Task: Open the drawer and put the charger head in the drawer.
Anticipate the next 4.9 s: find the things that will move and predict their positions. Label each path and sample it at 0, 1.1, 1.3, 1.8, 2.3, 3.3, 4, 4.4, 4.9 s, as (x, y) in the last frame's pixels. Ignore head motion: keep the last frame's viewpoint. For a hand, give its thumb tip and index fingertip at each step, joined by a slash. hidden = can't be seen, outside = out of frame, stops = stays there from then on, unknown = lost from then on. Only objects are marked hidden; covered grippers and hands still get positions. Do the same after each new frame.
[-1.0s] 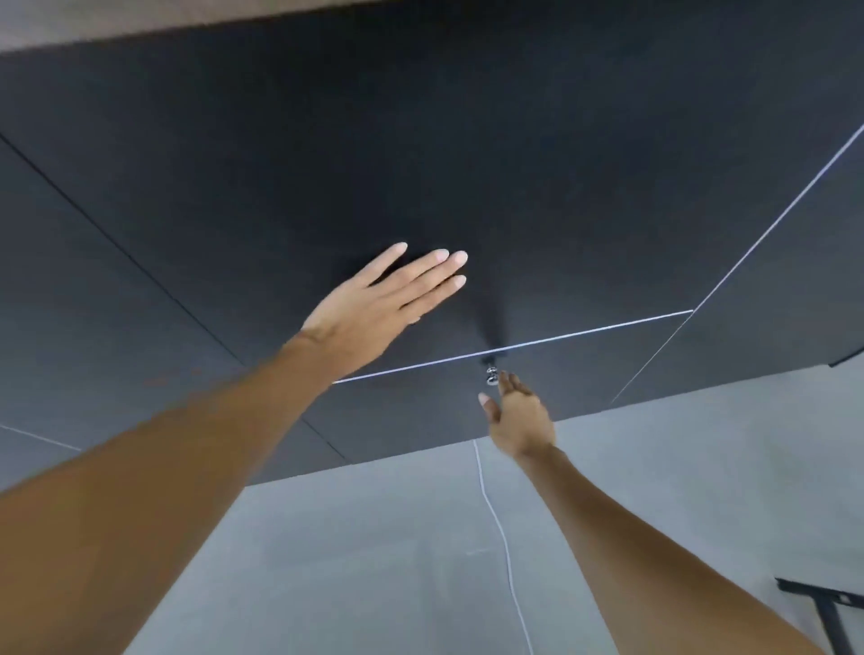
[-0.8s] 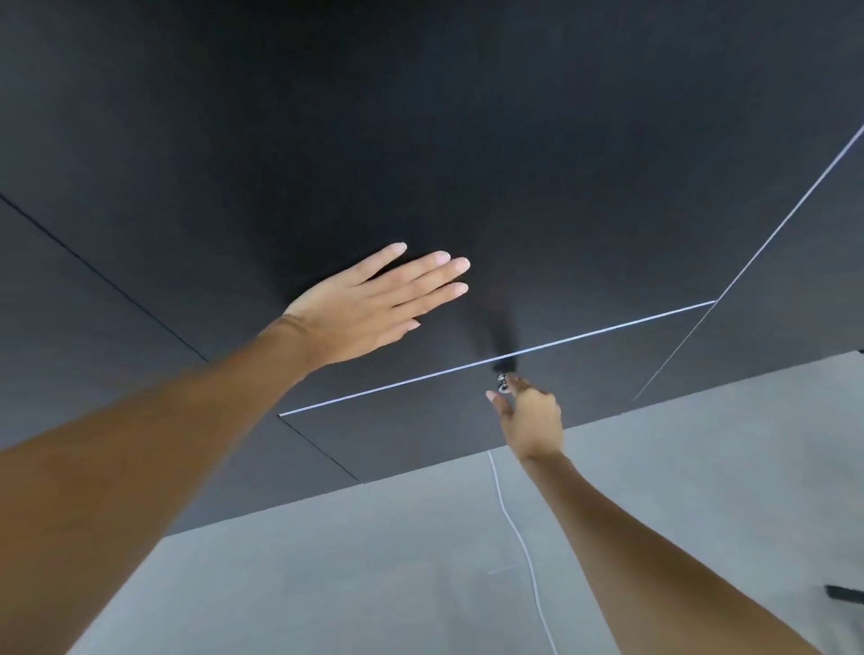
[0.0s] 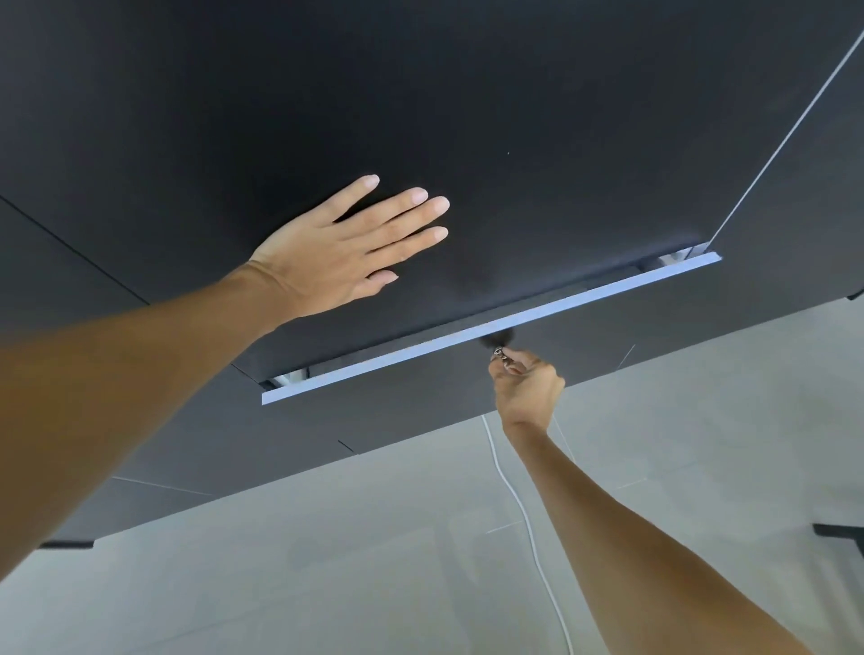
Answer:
white drawer with dark front and metal knob: (481, 370) (578, 547) (578, 549) (577, 558) stops
left hand: (402, 264)/(445, 217) (398, 264)/(442, 217) (400, 267)/(445, 217) (692, 285)/(705, 96) unknown
right hand: (498, 361)/(498, 362) (584, 579)/(596, 560) (585, 578)/(600, 555) outside unknown

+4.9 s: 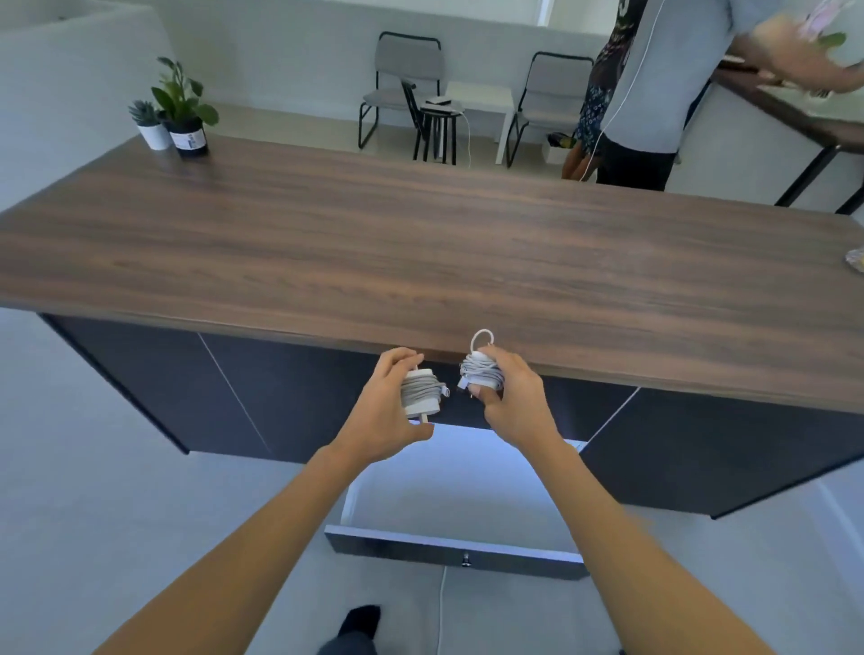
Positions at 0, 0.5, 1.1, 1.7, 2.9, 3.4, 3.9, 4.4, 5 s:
white drawer with dark front and metal knob: (459, 555) (459, 555) (459, 555) (459, 555) (459, 555) (472, 566) (468, 511) (467, 462) (464, 452)
white charger with wrapped cable: (421, 393) (397, 472) (397, 495) (407, 481) (407, 482) (407, 482) (407, 482) hidden hidden
white charger with wrapped cable: (481, 373) (465, 470) (448, 501) (439, 484) (439, 488) (439, 488) (439, 488) hidden hidden
left hand: (436, 427)/(423, 358) (400, 502)/(400, 446) (397, 518)/(401, 477) (406, 502)/(411, 465) (421, 512)/(409, 488) (413, 579)/(400, 550) (419, 522)/(407, 496) (425, 473)/(414, 448) (428, 452)/(417, 428)
right hand: (477, 390)/(481, 352) (464, 489)/(466, 459) (447, 512)/(448, 491) (434, 498)/(437, 476) (464, 514)/(475, 494) (478, 579)/(491, 549) (476, 521)/(490, 496) (472, 473)/(488, 453) (467, 452)/(488, 435)

